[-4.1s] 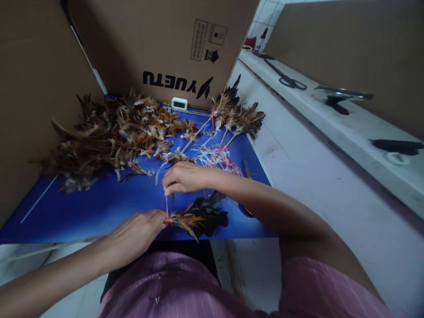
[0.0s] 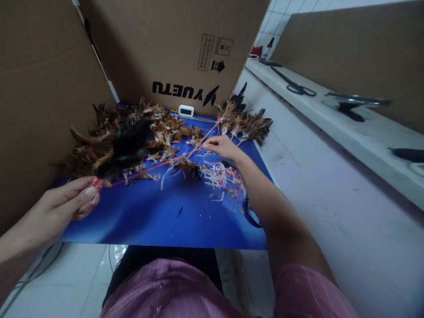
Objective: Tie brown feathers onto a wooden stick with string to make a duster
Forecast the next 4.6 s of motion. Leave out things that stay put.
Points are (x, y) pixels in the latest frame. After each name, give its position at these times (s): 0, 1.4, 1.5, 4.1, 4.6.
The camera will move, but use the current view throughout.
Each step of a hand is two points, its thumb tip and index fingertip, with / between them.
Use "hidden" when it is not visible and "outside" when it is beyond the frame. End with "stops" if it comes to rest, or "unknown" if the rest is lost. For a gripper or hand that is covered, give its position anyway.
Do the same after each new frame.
wooden stick with feather head: (98, 181) (167, 162) (167, 162) (165, 166) (169, 170)
red string: (159, 165) (169, 168) (169, 168) (171, 174) (179, 182)
brown feather tuft: hidden hidden hidden (104, 97) (181, 157)
left hand: (99, 190)/(105, 187) (169, 164)/(169, 169) (169, 163)/(169, 169) (168, 167)/(167, 172) (172, 175)/(174, 175)
right hand: (204, 148)/(202, 150) (172, 172)/(168, 175) (172, 172)/(168, 175) (91, 109)/(101, 111) (170, 161)/(175, 166)

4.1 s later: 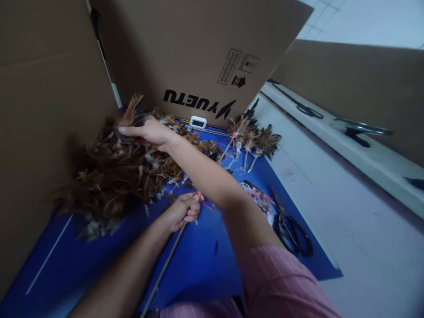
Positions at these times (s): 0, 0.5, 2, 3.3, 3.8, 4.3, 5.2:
wooden stick with feather head: (197, 195) (203, 200) (206, 198) (193, 210) (195, 208) (201, 200) (202, 201)
red string: (207, 205) (217, 215) (219, 217) hidden hidden (213, 214) (213, 215)
brown feather tuft: (131, 112) (225, 188) (219, 189) hidden hidden hidden hidden
left hand: (203, 198)/(199, 202) (208, 207)/(208, 206) (211, 202)/(204, 209) (202, 206)/(197, 207) (206, 204)/(197, 208) (203, 199)/(203, 204) (205, 200)/(200, 205)
right hand: (115, 129)/(123, 129) (213, 195)/(215, 198) (207, 195)/(209, 194) (120, 175)/(114, 172) (135, 168)/(136, 170) (169, 165)/(163, 165) (159, 185)/(157, 183)

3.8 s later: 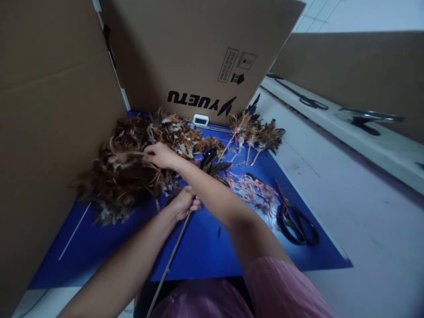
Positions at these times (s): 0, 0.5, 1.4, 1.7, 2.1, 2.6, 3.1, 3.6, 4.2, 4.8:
wooden stick with feather head: (197, 194) (202, 188) (203, 189) (203, 188) (204, 187) (207, 190) (209, 193) (210, 193) (204, 189) (206, 191)
red string: hidden (214, 200) (213, 200) (215, 201) (223, 207) (222, 207) (223, 211) (224, 211) (217, 206) (219, 207)
brown feather tuft: hidden hidden (162, 173) (174, 164) (212, 165) (219, 187) (217, 188) (218, 187) (225, 176) hidden
left hand: (207, 191)/(199, 195) (205, 187)/(204, 192) (206, 187)/(202, 193) (206, 187)/(205, 192) (206, 186)/(206, 191) (211, 190)/(207, 195) (213, 194)/(210, 201) (214, 196)/(211, 202) (209, 190)/(205, 195) (211, 192)/(207, 198)
right hand: (143, 159)/(144, 161) (172, 156)/(168, 157) (164, 172)/(162, 171) (177, 156)/(170, 156) (221, 166)/(213, 162) (219, 194)/(212, 195) (219, 192)/(213, 196) (217, 191)/(214, 194) (227, 180)/(227, 179) (210, 192)/(209, 195)

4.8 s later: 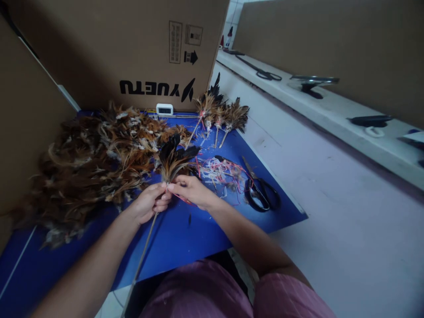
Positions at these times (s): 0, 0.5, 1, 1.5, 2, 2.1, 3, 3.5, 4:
red string: (182, 198) (178, 186) (180, 188) (179, 189) (177, 191) (177, 191) (176, 189) stops
right hand: (167, 185)/(170, 188) (176, 190)/(171, 189) (176, 189)/(174, 192) (175, 192)/(175, 195) (176, 192)/(176, 196) (176, 193)/(176, 195) (179, 189)/(177, 193) (175, 189)/(174, 191) (176, 189)/(174, 192)

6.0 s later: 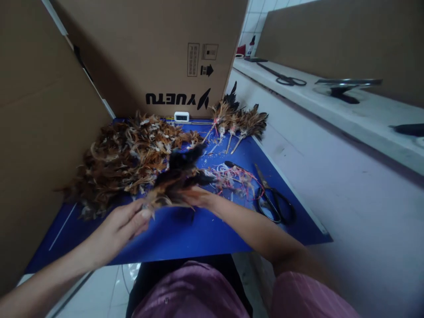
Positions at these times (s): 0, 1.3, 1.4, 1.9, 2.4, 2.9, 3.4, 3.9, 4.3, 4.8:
wooden stick with feather head: (150, 208) (150, 188) (151, 184) (149, 171) (136, 167) (139, 169) (143, 173) stops
red string: hidden (169, 194) (169, 191) (170, 182) (157, 180) (167, 186) (168, 191) (167, 190) (164, 193) (168, 193)
brown feather tuft: hidden (180, 168) (180, 168) (180, 168) (171, 170) (165, 165) (160, 157) (154, 164) (154, 163) (159, 164)
left hand: (153, 214)/(146, 223) (151, 187)/(153, 192) (152, 183)/(153, 187) (148, 172)/(150, 174) (135, 170)/(139, 169) (139, 171)/(140, 172) (144, 173)/(146, 176) (147, 175)/(149, 177) stops

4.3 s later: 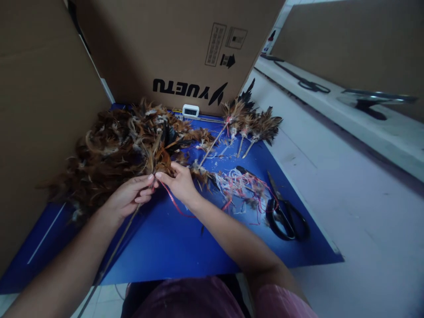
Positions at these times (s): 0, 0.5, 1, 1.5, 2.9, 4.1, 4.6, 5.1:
wooden stick with feather head: (153, 178) (153, 176) (149, 174) (151, 175) (159, 182) (157, 180) (159, 182) (162, 184)
red string: (174, 201) (178, 200) (179, 202) (181, 203) (188, 207) (181, 199) (184, 204) (185, 205)
brown feather tuft: (202, 177) (202, 177) (198, 177) (205, 168) (173, 169) (174, 166) (177, 168) (179, 170)
left hand: (157, 179)/(157, 183) (155, 180)/(155, 180) (149, 176)/(153, 177) (151, 178)/(155, 179) (160, 184)/(161, 190) (162, 182)/(161, 187) (163, 184)/(163, 191) (165, 188)/(166, 193)
right hand: (155, 174)/(161, 174) (164, 170)/(166, 168) (192, 166)/(197, 167) (197, 155)/(200, 155) (171, 177)/(164, 180) (173, 175)/(178, 164) unknown

